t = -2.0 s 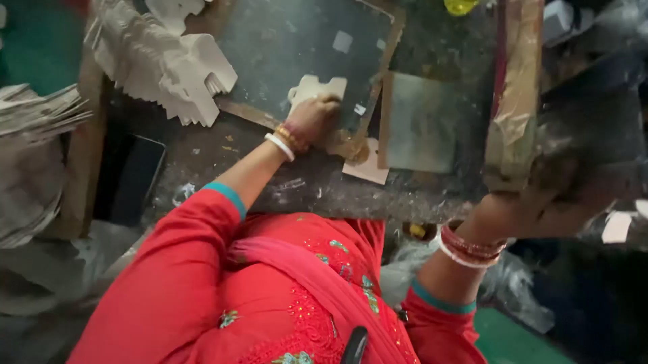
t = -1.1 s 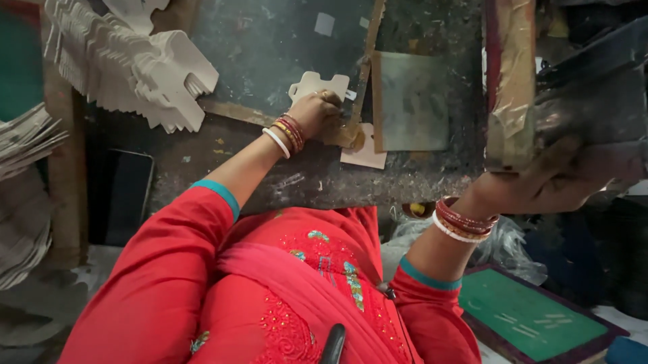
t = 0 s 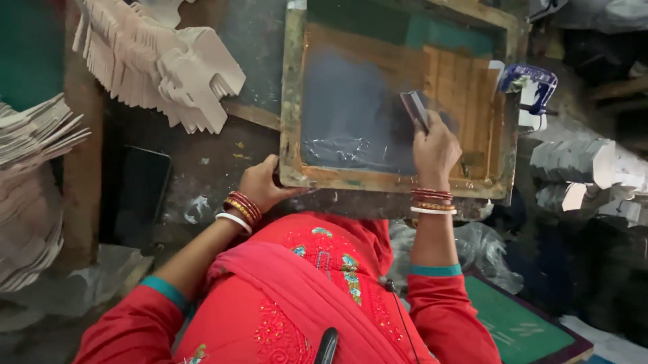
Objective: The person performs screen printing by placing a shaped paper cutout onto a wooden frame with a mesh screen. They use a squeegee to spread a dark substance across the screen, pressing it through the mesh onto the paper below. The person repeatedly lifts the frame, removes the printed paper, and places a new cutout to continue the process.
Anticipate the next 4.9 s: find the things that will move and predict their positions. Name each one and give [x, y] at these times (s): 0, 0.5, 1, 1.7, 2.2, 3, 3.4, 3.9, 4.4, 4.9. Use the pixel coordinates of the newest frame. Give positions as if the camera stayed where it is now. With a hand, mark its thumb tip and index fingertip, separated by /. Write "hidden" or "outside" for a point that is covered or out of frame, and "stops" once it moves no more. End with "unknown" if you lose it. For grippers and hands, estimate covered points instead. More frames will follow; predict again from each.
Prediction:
wooden mesh screen frame: [400, 91] [402, 92] [399, 96] [400, 101] [398, 105] [397, 110] [401, 108] [410, 109] [401, 109] [471, 88]
metal-handled squeegee: [416, 111] [397, 98] [356, 77] [337, 117] [338, 146] [412, 143] [360, 95] [347, 117] [341, 152] [537, 151]
left hand: [304, 188]/[279, 169] [306, 188]/[279, 170] [306, 189]/[279, 171] [305, 188]/[276, 173] [304, 186]/[282, 166] [306, 184]/[278, 170] [301, 187]/[272, 167] [299, 193]/[274, 172] [301, 190]/[274, 169] [324, 81]/[323, 77]
right hand: [417, 119]/[423, 111] [396, 107]/[406, 102] [361, 90]/[367, 77] [355, 129]/[338, 115] [353, 156]/[339, 153] [421, 149]/[410, 151] [371, 105]/[360, 85] [352, 138]/[336, 117] [345, 177]/[335, 157] [505, 173]/[539, 170]

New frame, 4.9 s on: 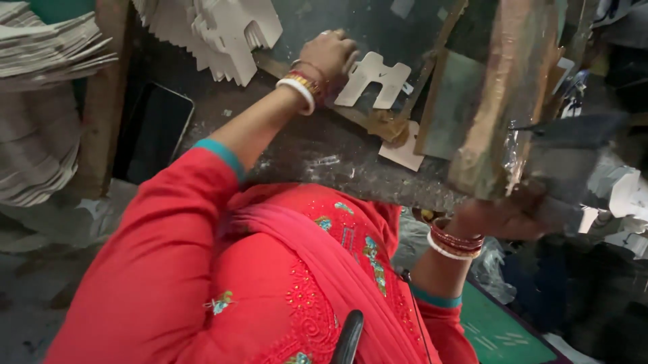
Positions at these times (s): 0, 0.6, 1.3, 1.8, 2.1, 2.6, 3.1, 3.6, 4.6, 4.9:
wooden mesh screen frame: [511, 91] [550, 76] [533, 118] [537, 129] [499, 110] [444, 98] [450, 102] [453, 94] [547, 111] [553, 118]
metal-handled squeegee: [567, 167] [592, 187] [590, 189] [593, 195] [537, 147] [391, 76] [376, 121] [406, 134] [597, 201] [605, 198]
white paper cutout: [241, 20] [243, 6] [378, 58] [379, 81] [372, 83] hidden hidden hidden hidden hidden
white paper cutout: hidden hidden [256, 22] [256, 22] [256, 22] [256, 22] [256, 22] [256, 22] [262, 11] [323, 67]
left hand: [359, 58]/[358, 55] [289, 33]/outside [381, 90]/[393, 80] [381, 109]/[394, 105] [365, 132]/[381, 134] [319, 170]/[296, 146] [316, 171]/[291, 146] [340, 171]/[326, 146] [285, 40]/[274, 21] [318, 88]/[321, 85]
right hand: [530, 184]/[564, 186] [522, 200]/[573, 201] [572, 209]/[606, 217] [573, 204]/[610, 211] [531, 173]/[549, 168] [399, 91]/[393, 72] [378, 147]/[370, 120] [408, 157]/[409, 137] [580, 210]/[580, 208] [569, 214]/[598, 217]

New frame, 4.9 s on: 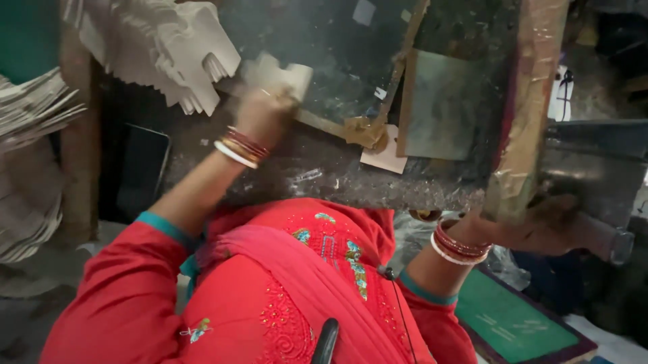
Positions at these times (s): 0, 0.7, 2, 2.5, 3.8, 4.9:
wooden mesh screen frame: [529, 106] [537, 120] [413, 96] [425, 94] [492, 88] [524, 118]
metal-handled squeegee: [592, 187] [605, 186] [353, 85] [358, 112] [544, 172] [589, 184]
white paper cutout: [275, 86] [353, 88] hidden hidden [344, 78] hidden
white paper cutout: [200, 45] [200, 45] [200, 45] [200, 45] [200, 45] [360, 59]
left hand: [286, 102]/[289, 98] [362, 113]/[374, 109] [307, 175]/[277, 157] [307, 178]/[278, 158] [348, 56]/[339, 42] [365, 93]/[377, 82]
right hand: [555, 208]/[588, 208] [530, 177]/[582, 202] [370, 94]/[365, 83] [362, 130]/[350, 111] [530, 183]/[551, 170] [525, 187]/[568, 208]

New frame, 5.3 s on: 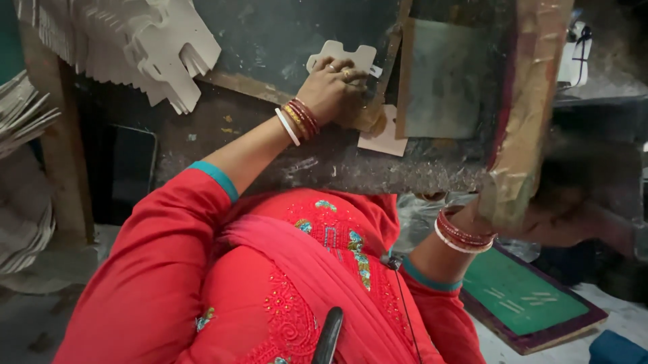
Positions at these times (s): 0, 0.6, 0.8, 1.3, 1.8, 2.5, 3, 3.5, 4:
wooden mesh screen frame: [526, 106] [411, 70] [402, 73] [412, 84] [403, 78] [508, 51] [530, 55] [515, 83] [501, 82]
metal-handled squeegee: [597, 172] [351, 133] [334, 84] [337, 107] [383, 118] [578, 146] [597, 161] [596, 146] [573, 139]
white paper cutout: [340, 66] hidden hidden hidden hidden [322, 16] hidden hidden hidden
white paper cutout: [182, 40] [182, 40] [182, 40] [182, 40] [182, 40] [182, 40] [200, 39] [334, 51] [331, 70]
left hand: [353, 97]/[365, 88] [293, 140]/[286, 144] [291, 166]/[263, 149] [291, 174]/[264, 153] [295, 167]/[269, 154] [306, 1]/outside [228, 49]/[228, 50] [349, 90]/[357, 78] [342, 100]/[356, 94]
right hand: [546, 178]/[590, 182] [371, 152]/[362, 133] [349, 100]/[338, 80] [345, 130]/[329, 107] [393, 138]/[397, 125] [546, 171]/[556, 162] [566, 186]/[604, 182] [547, 178]/[594, 185] [562, 181]/[601, 150]

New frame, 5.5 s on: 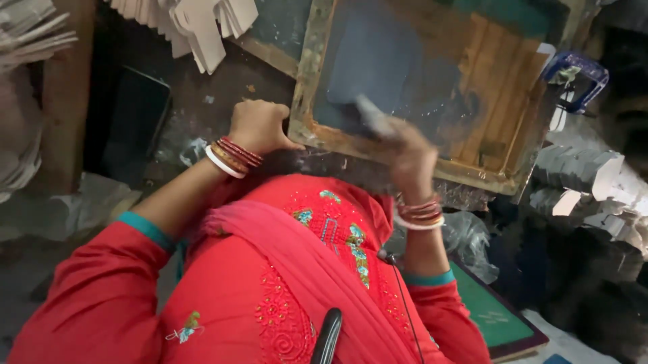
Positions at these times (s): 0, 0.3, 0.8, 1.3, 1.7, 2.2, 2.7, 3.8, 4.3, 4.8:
wooden mesh screen frame: [430, 81] [462, 78] [555, 62] [568, 63] [554, 86] [554, 111] [516, 87] [424, 74] [421, 79] [443, 63]
metal-handled squeegee: [377, 117] [442, 125] [599, 175] [603, 190] [611, 177] [608, 184] [561, 135] [451, 107] [363, 70] [377, 31]
white paper cutout: [215, 15] [215, 15] [215, 15] outside [352, 29] [377, 52] [372, 56] stops
left hand: [301, 151]/[276, 126] [348, 165]/[355, 120] [355, 15]/outside outside [357, 67]/[371, 56] [377, 92]/[383, 88] [361, 120]/[373, 117] [310, 145]/[278, 123] [307, 144]/[280, 118] [304, 143]/[277, 116]
right hand: [386, 140]/[385, 121] [446, 145]/[457, 135] [569, 185]/[586, 184] [579, 202]/[592, 197] [581, 187]/[622, 187] [574, 178]/[589, 172] [552, 160]/[559, 153] [447, 114]/[455, 114] [374, 77]/[379, 70] [387, 59]/[378, 32]

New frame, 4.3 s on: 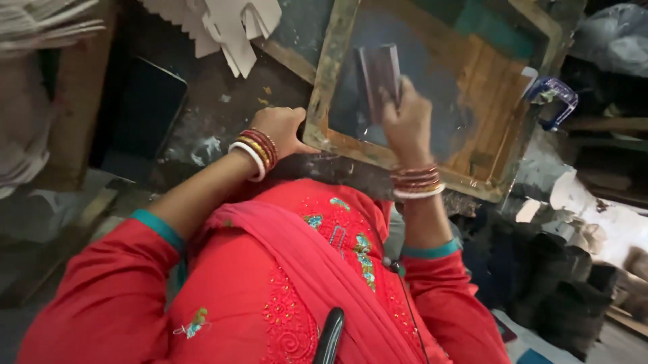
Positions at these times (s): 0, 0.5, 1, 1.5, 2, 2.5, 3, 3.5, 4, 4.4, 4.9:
wooden mesh screen frame: [433, 91] [453, 77] [440, 85] [493, 84] [563, 81] [566, 79] [576, 91] [568, 103] [531, 98] [452, 69] [446, 76]
metal-handled squeegee: [380, 81] [394, 45] [366, 124] [516, 156] [598, 181] [601, 183] [631, 188] [619, 184] [591, 144] [438, 107] [398, 49]
white paper cutout: [390, 68] [390, 68] [390, 68] [390, 68] outside hidden hidden hidden hidden hidden hidden
white paper cutout: hidden hidden hidden hidden hidden outside [308, 39] [379, 56] [381, 61] hidden hidden
left hand: [320, 150]/[296, 124] [317, 148]/[292, 121] [317, 152]/[289, 123] [396, 106]/[406, 70] outside [277, 1]/outside [311, 77]/[317, 72] [383, 90]/[389, 89] [383, 110]/[390, 107] [327, 132]/[298, 116] [328, 140]/[294, 120]
right hand: [390, 88]/[394, 81] [401, 72]/[394, 45] [372, 144]/[365, 121] [499, 165]/[521, 159] [565, 203]/[596, 212] [579, 203]/[604, 209] [577, 193]/[618, 205] [597, 200]/[628, 204] [566, 166]/[597, 172] [444, 120]/[449, 105] [411, 65]/[410, 49]

